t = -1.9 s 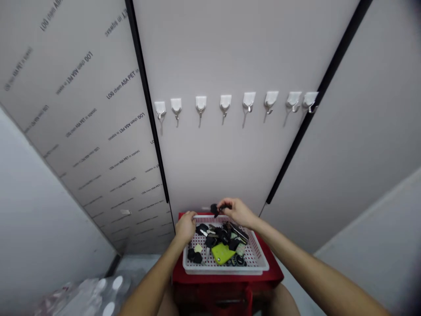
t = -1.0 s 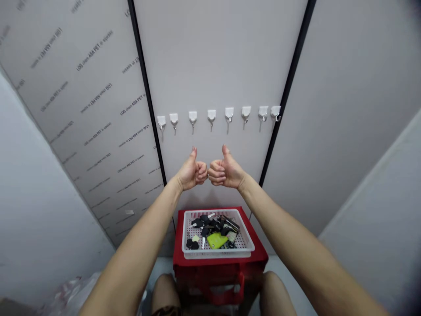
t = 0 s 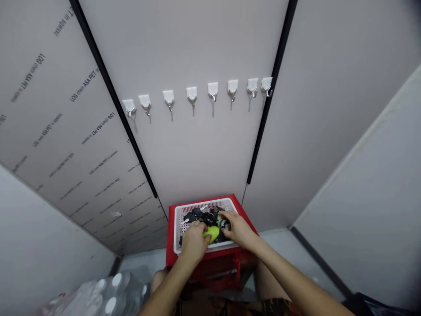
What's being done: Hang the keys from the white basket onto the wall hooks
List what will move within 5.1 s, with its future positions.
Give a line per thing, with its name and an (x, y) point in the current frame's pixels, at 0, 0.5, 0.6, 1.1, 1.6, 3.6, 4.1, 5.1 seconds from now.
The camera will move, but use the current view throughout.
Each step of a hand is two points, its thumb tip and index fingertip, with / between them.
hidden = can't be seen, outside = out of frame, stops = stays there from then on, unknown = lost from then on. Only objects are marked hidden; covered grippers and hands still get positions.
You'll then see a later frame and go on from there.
key bunch with lime-green tag and lanyard: (214, 232) (216, 226) (216, 225) (209, 225) (204, 229) (143, 173) stops
black car key fob with leather strap: hidden hidden hidden hidden hidden (214, 217) (215, 226) (210, 227)
left hand: (207, 236)/(207, 228) (211, 232)/(212, 223) (213, 226)/(212, 214) (208, 211)/(209, 204) (204, 213)/(208, 209) (209, 228)/(211, 216) (207, 228)/(210, 222) (202, 212)/(205, 214)
right hand: (224, 230)/(216, 216) (228, 202)/(228, 210) (225, 199)/(224, 206) (205, 190)/(206, 194) (192, 199)/(195, 195) (216, 216)/(214, 211) (215, 217)/(212, 216) (199, 212)/(196, 211)

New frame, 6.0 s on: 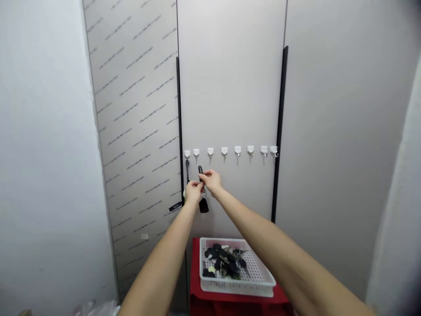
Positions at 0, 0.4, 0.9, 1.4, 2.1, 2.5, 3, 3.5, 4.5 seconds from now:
black car key fob with leather strap: (203, 193) (196, 180) (200, 178) (203, 185) stops
bunch of round black-headed keys: hidden hidden hidden (217, 252) (215, 238) (214, 235) (217, 214) (211, 169) (209, 167)
left hand: (204, 183)/(200, 185) (200, 171)/(198, 170) (204, 188)/(203, 182) (215, 253)/(218, 246) (217, 242)/(219, 232) (215, 230)/(216, 226) (220, 213)/(221, 209) (210, 166)/(209, 164) (221, 244)/(223, 237)
right hand: (199, 175)/(202, 176) (197, 162)/(198, 163) (202, 177)/(202, 179) (225, 250)/(222, 248) (221, 240)/(217, 235) (218, 236)/(216, 228) (220, 204)/(219, 208) (214, 161)/(212, 163) (229, 237)/(223, 236)

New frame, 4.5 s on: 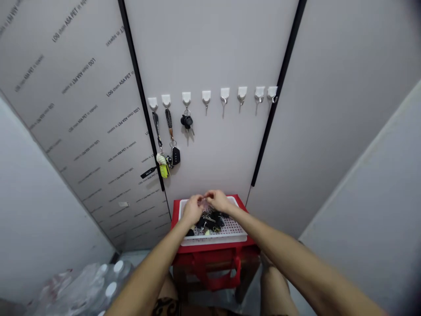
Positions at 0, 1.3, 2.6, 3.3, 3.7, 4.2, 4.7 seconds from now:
bunch of slim black and silver keys: hidden (200, 210) (206, 115) (206, 119) stops
bunch of brass keys on large rings: hidden hidden (211, 215) (211, 215) (209, 215) (215, 210) (214, 189)
left hand: (200, 205)/(202, 198) (200, 205)/(201, 201) (203, 114)/(208, 107) (205, 206)/(211, 203) (201, 213)/(205, 213) (207, 204)/(207, 201) (216, 178)/(216, 180)
right hand: (208, 197)/(203, 197) (208, 210)/(202, 206) (211, 105)/(209, 109) (221, 203)/(218, 204) (212, 215)/(208, 210) (214, 201)/(213, 204) (217, 180)/(215, 179)

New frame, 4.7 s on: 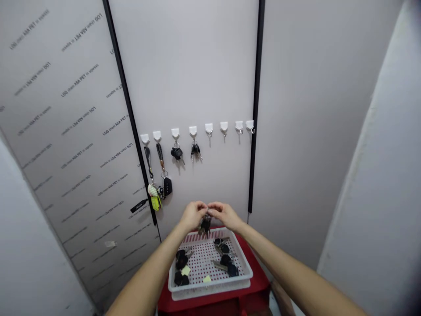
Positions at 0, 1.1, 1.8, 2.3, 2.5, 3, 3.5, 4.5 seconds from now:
bunch of brass keys on large rings: (205, 223) (211, 150) (211, 155) stops
small bunch of black-headed keys: (222, 245) (222, 245) (220, 250) (221, 238) (219, 204) (225, 142) (225, 149) (225, 149)
left hand: (207, 210)/(208, 212) (207, 146)/(214, 144) (214, 248)/(219, 241) (218, 236)/(222, 234) (223, 207)/(223, 204) (224, 149)/(224, 140) (220, 165)/(221, 156) (213, 265)/(217, 266)
right hand: (208, 213)/(206, 211) (211, 135)/(210, 139) (221, 242)/(221, 243) (221, 230)/(217, 232) (223, 198)/(223, 199) (231, 134)/(232, 133) (232, 141)/(229, 139) (232, 269)/(226, 270)

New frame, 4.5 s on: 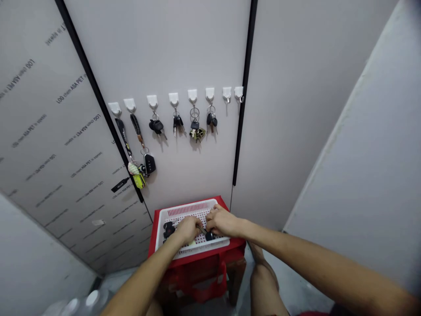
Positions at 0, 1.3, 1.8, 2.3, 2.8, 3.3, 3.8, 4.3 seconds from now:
bunch of long black-headed keys: (209, 233) (222, 114) (226, 116) stops
bunch of dark keys with maroon head: (169, 229) (169, 229) (169, 229) (165, 228) (178, 216) (222, 150) (244, 110) (239, 116)
left hand: (198, 231)/(201, 232) (214, 132)/(216, 122) (193, 172)/(195, 163) (159, 224)/(168, 214) (175, 220)/(178, 213) (216, 159)/(217, 148) (240, 123)/(240, 108) (203, 163)/(196, 152)
right hand: (214, 233)/(209, 234) (234, 102)/(230, 102) (232, 110)/(231, 107) (171, 232)/(165, 232) (183, 209)/(183, 213) (222, 137)/(222, 142) (247, 95)/(245, 101) (230, 141)/(227, 134)

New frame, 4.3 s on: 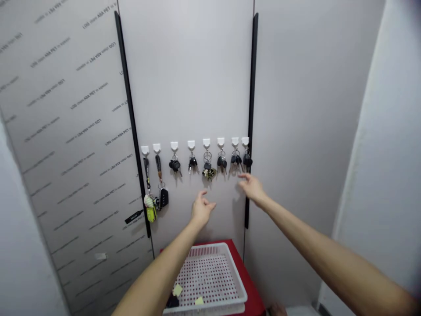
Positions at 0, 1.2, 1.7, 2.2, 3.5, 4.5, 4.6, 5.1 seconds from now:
key bunch with lime-green tag and lanyard: (150, 205) (150, 184) (150, 210) hidden (213, 236) stops
black car key fob with leather strap: (162, 188) (162, 190) (160, 188) hidden (214, 249) stops
bunch of round black-headed keys: (175, 166) (175, 166) (172, 164) (171, 159) hidden hidden hidden hidden
bunch of slim black and silver keys: (193, 162) (190, 161) (177, 158) (175, 152) hidden hidden hidden hidden
bunch of brass keys on large rings: (209, 169) (209, 169) (209, 169) (209, 169) (214, 154) hidden hidden hidden
small bunch of black-headed keys: (222, 163) (222, 163) (222, 163) (222, 163) (220, 148) hidden hidden hidden
bunch of long black-headed keys: (236, 161) (236, 161) (236, 161) (236, 161) (236, 161) (238, 159) (239, 154) (241, 147)
bunch of dark keys with maroon head: (247, 162) (247, 162) (247, 162) (247, 162) hidden (248, 159) (248, 156) (251, 132)
left hand: (213, 202)/(207, 191) (158, 173)/(153, 170) (163, 157)/(164, 159) unknown
right hand: (238, 183)/(236, 176) (185, 163)/(191, 162) (171, 157)/(172, 161) (170, 155)/(171, 160) (225, 140)/(221, 140) (251, 160)/(253, 157) (251, 158)/(251, 156) (257, 128)/(255, 127)

